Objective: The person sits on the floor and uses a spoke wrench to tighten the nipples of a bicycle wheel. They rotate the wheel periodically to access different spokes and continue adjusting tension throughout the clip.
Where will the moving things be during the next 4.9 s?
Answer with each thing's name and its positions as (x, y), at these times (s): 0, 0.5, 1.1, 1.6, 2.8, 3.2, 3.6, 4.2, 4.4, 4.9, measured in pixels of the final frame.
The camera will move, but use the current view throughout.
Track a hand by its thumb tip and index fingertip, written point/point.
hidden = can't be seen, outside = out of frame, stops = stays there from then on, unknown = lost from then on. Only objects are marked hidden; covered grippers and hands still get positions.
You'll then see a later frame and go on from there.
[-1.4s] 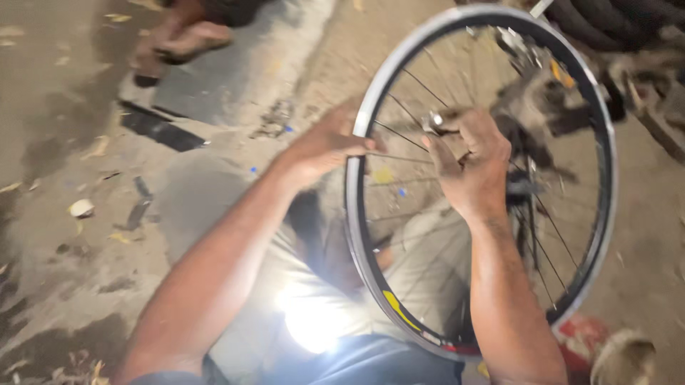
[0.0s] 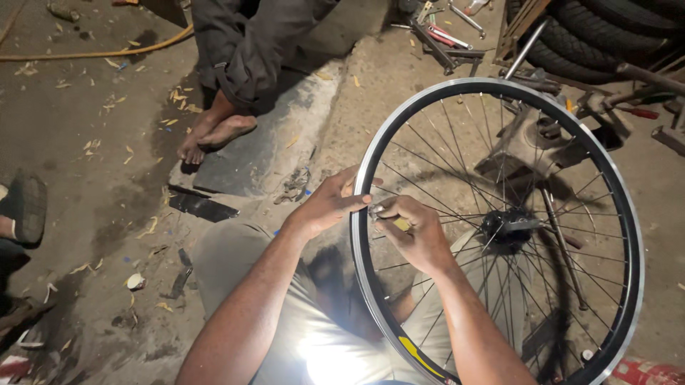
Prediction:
bicycle wheel with black and silver rim: (499, 235) (497, 242) (488, 224) (507, 240) (491, 233) (489, 228) (489, 230) (492, 232) (475, 235) (485, 235)
small round metal spoke wrench: (377, 212) (372, 213) (371, 212) (385, 211) (375, 219) (378, 221) (379, 224) (382, 224) (374, 227) (370, 225)
left hand: (371, 201)/(377, 176) (367, 200)/(370, 177) (364, 199)/(364, 176) (373, 202)/(368, 168) (374, 202)/(369, 149) (375, 201)/(371, 149) (374, 202)/(370, 150) (375, 205)/(373, 154) (372, 202)/(372, 154) (366, 202)/(365, 157)
right hand: (375, 223)/(382, 215) (360, 211)/(372, 208) (368, 222)/(377, 213) (371, 222)/(381, 198) (381, 218)/(377, 211) (379, 221)/(385, 216) (377, 231)/(388, 219) (379, 230)/(382, 211) (375, 241)/(380, 225) (373, 234)/(374, 215)

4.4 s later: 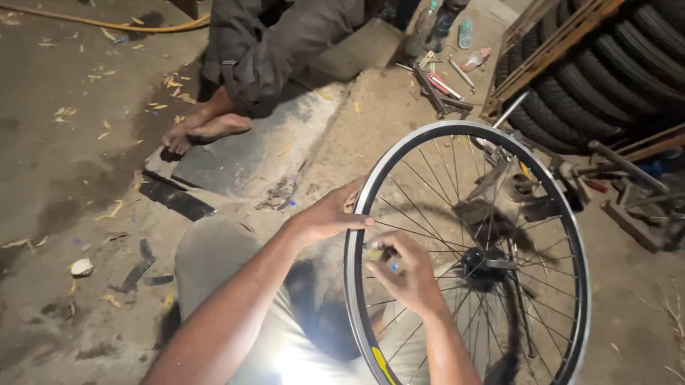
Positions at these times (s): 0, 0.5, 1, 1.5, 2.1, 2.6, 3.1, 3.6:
bicycle wheel with black and silver rim: (469, 268) (478, 270) (486, 266) (480, 250) (477, 248) (481, 256) (486, 261) (486, 261)
small round metal spoke wrench: (375, 249) (370, 247) (392, 223) (412, 226) (386, 244) stops
left hand: (375, 225)/(379, 180) (368, 224)/(371, 182) (390, 217)/(388, 183) (389, 213)/(387, 185) (389, 212)/(384, 177) (386, 216)/(381, 182) (384, 217)/(384, 185) (383, 234)/(377, 185)
right hand: (374, 264)/(381, 248) (371, 257)/(375, 238) (387, 226)/(398, 219) (400, 241)/(414, 234) (390, 246)/(391, 238) (385, 261)/(388, 250) (378, 263)/(380, 248) (375, 263)/(386, 258)

